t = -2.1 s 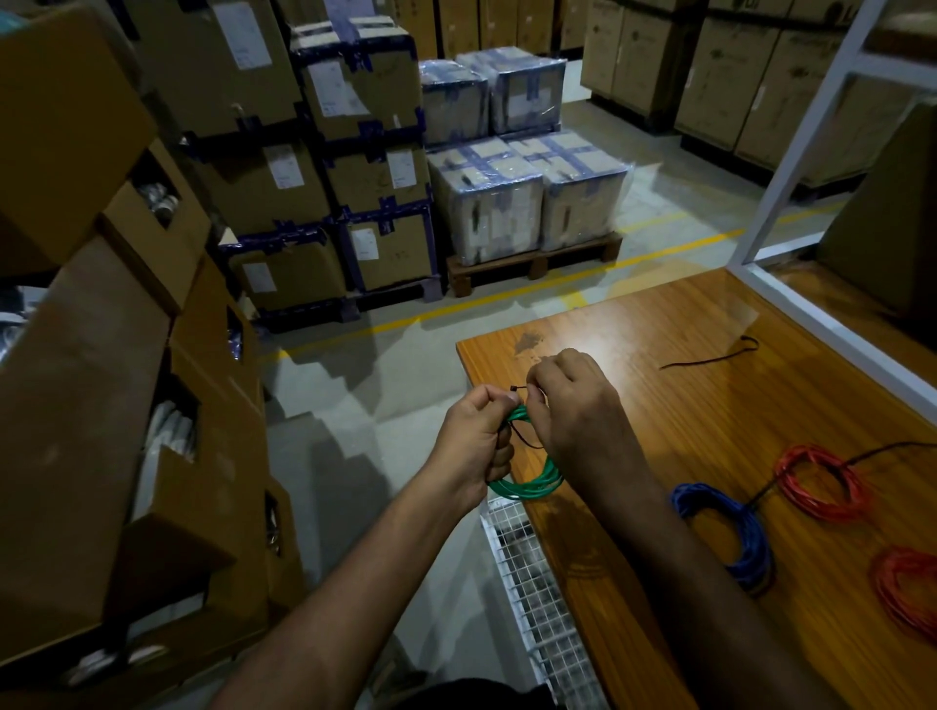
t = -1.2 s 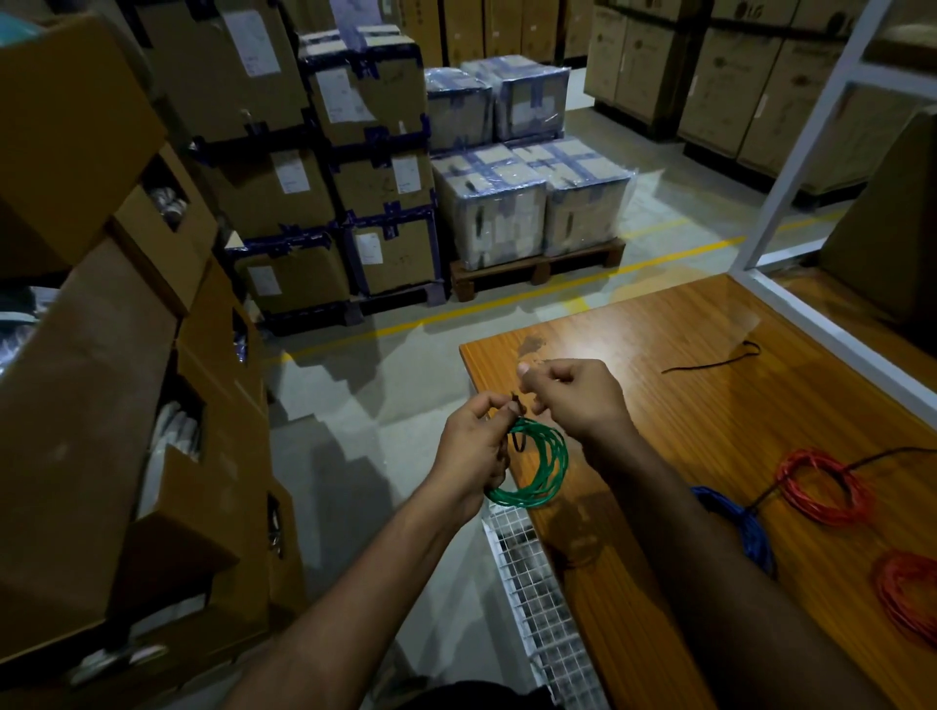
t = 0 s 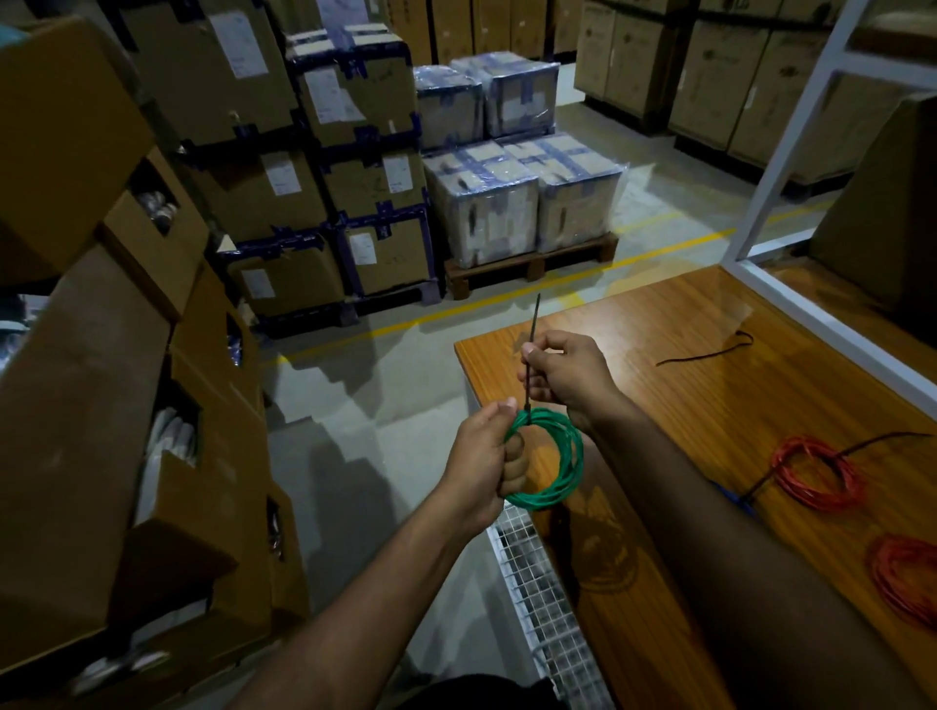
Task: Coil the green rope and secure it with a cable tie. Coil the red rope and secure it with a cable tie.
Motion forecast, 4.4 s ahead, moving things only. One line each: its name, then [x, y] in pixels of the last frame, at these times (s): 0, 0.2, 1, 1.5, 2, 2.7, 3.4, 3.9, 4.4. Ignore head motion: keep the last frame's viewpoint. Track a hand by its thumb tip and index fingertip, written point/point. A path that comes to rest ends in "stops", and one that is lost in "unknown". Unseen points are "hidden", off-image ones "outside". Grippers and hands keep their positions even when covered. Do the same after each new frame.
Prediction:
green rope coil: [542, 458] [537, 461] [623, 489] [803, 597] [849, 648] [838, 645] stops
black cable tie: [530, 357] [528, 352] [657, 380] [889, 486] [933, 573] [918, 606] stops
left hand: [514, 404]/[523, 417] [512, 411]/[511, 423] [608, 431]/[604, 444] [794, 524]/[817, 553] [785, 603]/[803, 594] outside unknown
right hand: [527, 347]/[523, 360] [525, 335]/[521, 352] [650, 387]/[645, 401] [849, 598]/[829, 567] [914, 687]/[931, 672] outside unknown

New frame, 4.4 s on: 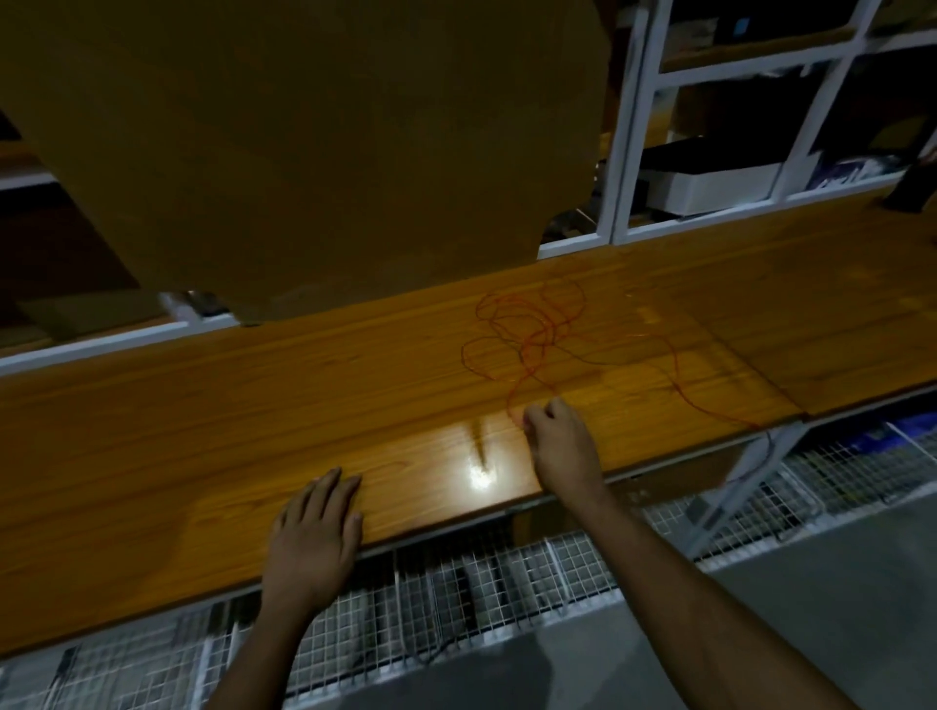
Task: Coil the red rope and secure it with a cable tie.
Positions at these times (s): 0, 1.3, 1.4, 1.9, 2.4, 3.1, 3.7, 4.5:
red rope: [530, 337] [412, 404] [399, 407] [383, 410] [374, 412] [371, 405] [322, 432] [278, 453]
left hand: [358, 510]/[354, 481] [373, 504]/[361, 471] [397, 501]/[396, 475] [261, 541]/[281, 541] [81, 505]/[108, 520] outside outside outside
right hand: [533, 433]/[530, 426] [494, 450]/[500, 452] [432, 465]/[442, 462] [382, 390]/[417, 378] [195, 431]/[191, 442] [213, 464]/[240, 479] outside [19, 432]/[40, 452]

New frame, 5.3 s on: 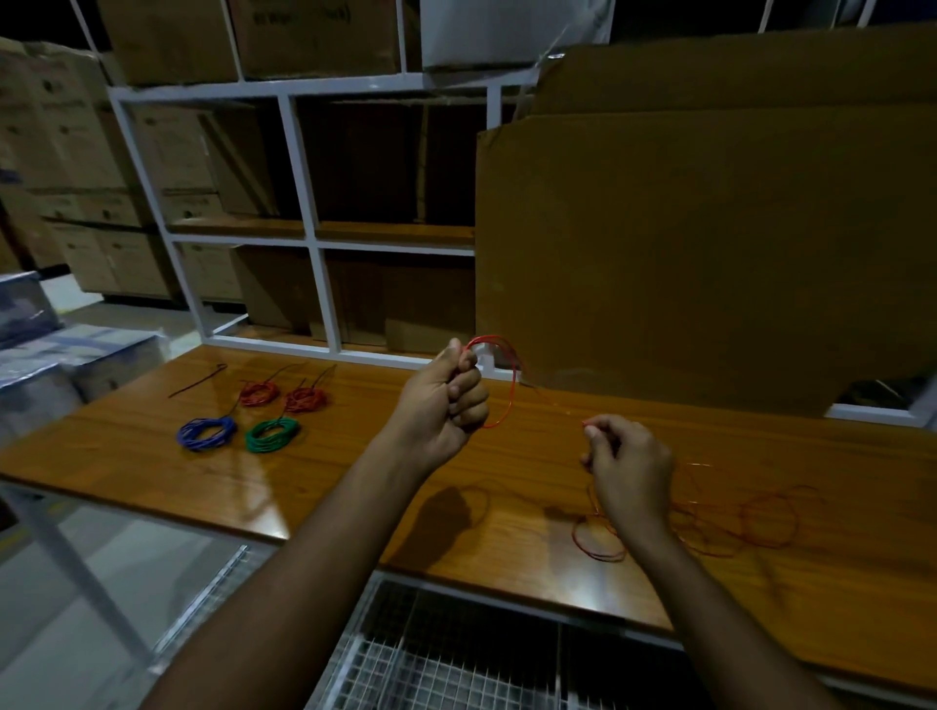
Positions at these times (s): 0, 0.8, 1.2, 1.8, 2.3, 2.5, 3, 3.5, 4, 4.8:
red rope: [622, 495] [590, 485] [571, 468] [523, 467] [476, 417] [442, 387] [472, 409] [489, 415] [479, 432] [462, 420]
left hand: [452, 344]/[468, 366] [496, 368]/[517, 392] [487, 377]/[490, 402] [495, 399]/[502, 421] [434, 367]/[432, 390] [399, 348]/[403, 367] [447, 370]/[462, 390] [459, 376]/[479, 393] [446, 384]/[453, 410] [431, 375]/[436, 400]
right hand: [593, 426]/[584, 422] [535, 365]/[566, 379] [544, 380]/[531, 384] [501, 388]/[496, 382] [541, 432]/[523, 428] [558, 460]/[552, 460] [500, 415]/[484, 406] [485, 376]/[502, 365] [474, 367]/[493, 410] [503, 516]/[494, 506]

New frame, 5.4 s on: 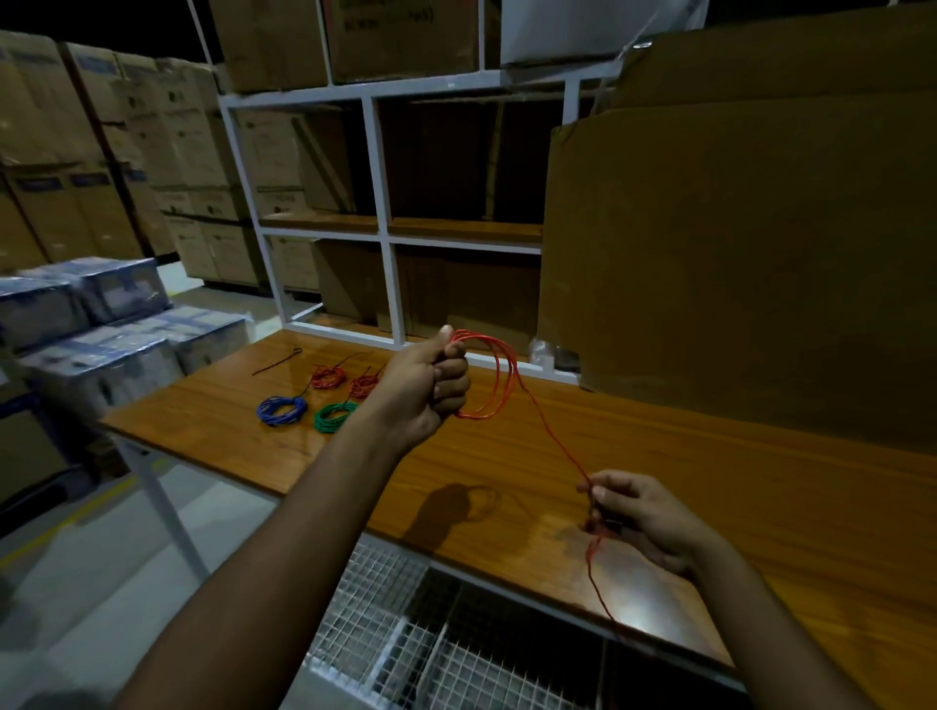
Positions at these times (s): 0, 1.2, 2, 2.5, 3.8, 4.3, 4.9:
red rope: [482, 375] [506, 444] [510, 423] [517, 445] [525, 451] [537, 462] [440, 398]
left hand: [445, 330]/[456, 355] [480, 391]/[483, 419] [477, 382]/[484, 406] [500, 397]/[515, 424] [505, 402]/[519, 431] [513, 410]/[518, 442] [406, 357]/[401, 381]
right hand: [588, 494]/[578, 494] [581, 465]/[570, 457] [609, 476]/[601, 495] [533, 425]/[539, 424] [549, 445]/[550, 430] [545, 410]/[563, 432] [464, 490]/[456, 492]

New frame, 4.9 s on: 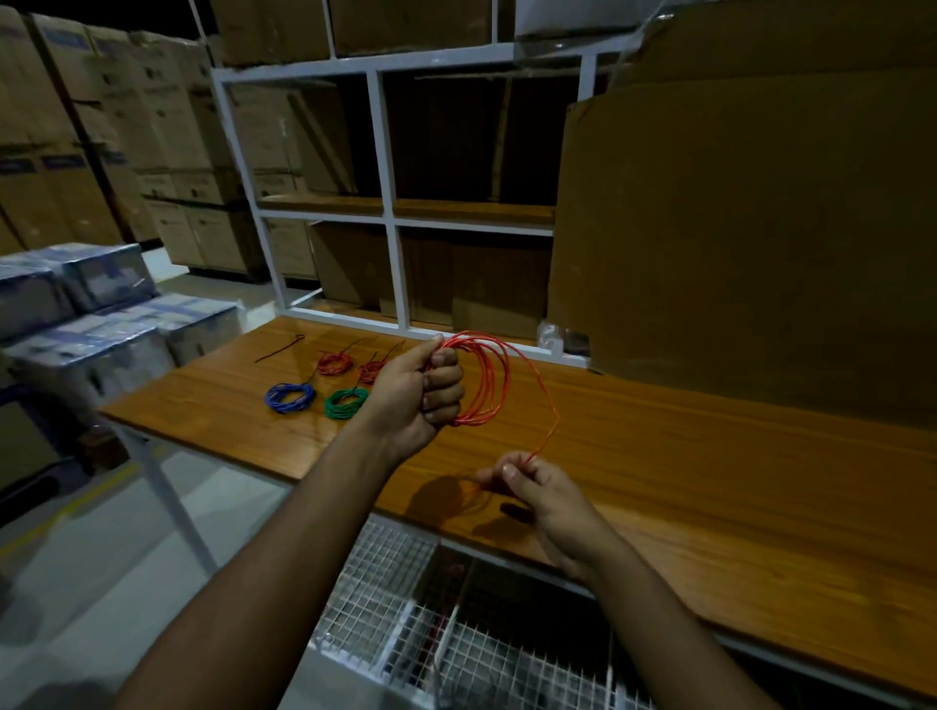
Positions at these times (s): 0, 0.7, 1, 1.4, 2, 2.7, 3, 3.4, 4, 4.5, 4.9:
red rope: [474, 379] [455, 428] [453, 427] [464, 409] [528, 450] [522, 409] [534, 422] [568, 475] [568, 469] [559, 451] [536, 428]
left hand: [440, 338]/[438, 362] [445, 380]/[450, 406] [429, 379]/[418, 407] [434, 371]/[432, 395] [516, 411]/[531, 431] [493, 372]/[495, 393] [506, 382]/[518, 405] [548, 425]/[555, 451] [544, 424]/[550, 448] [534, 403]/[530, 429] [506, 389]/[512, 411]
right hand: [499, 471]/[491, 474] [462, 378]/[473, 382] [489, 390]/[511, 439] [508, 492]/[504, 498] [540, 425]/[539, 436] [587, 489]/[586, 501] [566, 509]/[538, 510] [580, 444]/[594, 470] [595, 484]/[585, 476] [601, 449]/[591, 473] [562, 522]/[568, 517]

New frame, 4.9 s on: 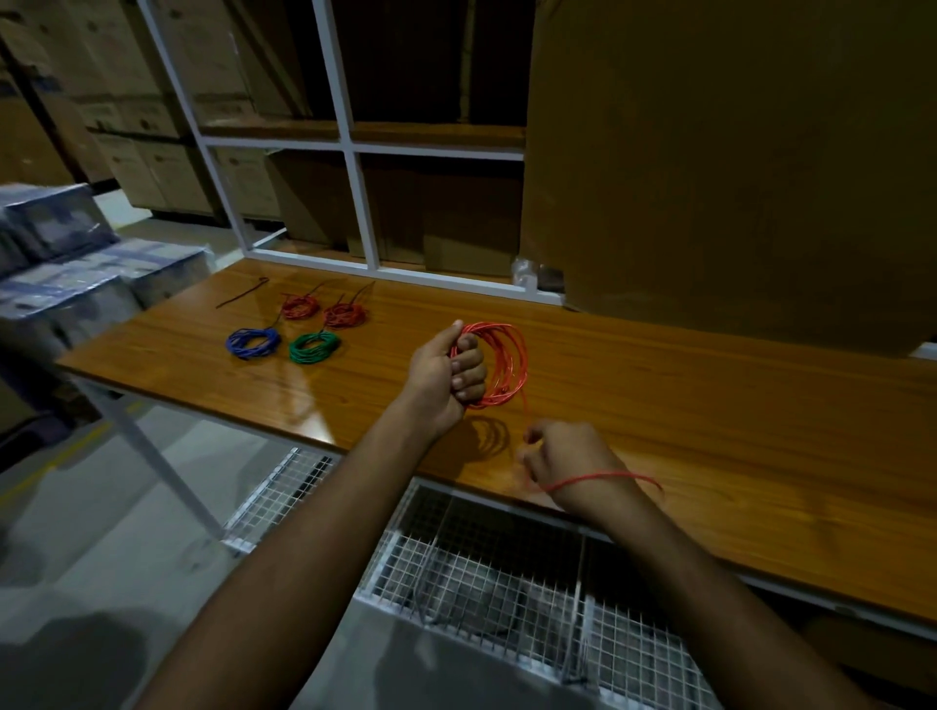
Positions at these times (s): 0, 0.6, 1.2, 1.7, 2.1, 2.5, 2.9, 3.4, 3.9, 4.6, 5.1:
red rope: [492, 365] [501, 364] [531, 410] [543, 416] [513, 390] [533, 397] [542, 410] [553, 419] [499, 438] [270, 444] [256, 400]
left hand: [460, 325]/[464, 348] [468, 327]/[470, 349] [505, 359]/[509, 381] [520, 364]/[520, 391] [486, 345]/[482, 372] [505, 352]/[501, 375] [509, 365]/[512, 392] [524, 373]/[532, 407] [460, 396]/[476, 427] [226, 404]/[225, 434] [220, 362]/[212, 385]
right hand: [518, 457]/[525, 451] [517, 419]/[513, 416] [546, 342]/[553, 329] [577, 310]/[585, 304] [559, 404]/[553, 391] [568, 422]/[558, 406] [575, 403]/[560, 409] [575, 423]/[561, 407] [523, 434]/[511, 425] [297, 437]/[270, 441] [284, 397]/[263, 395]

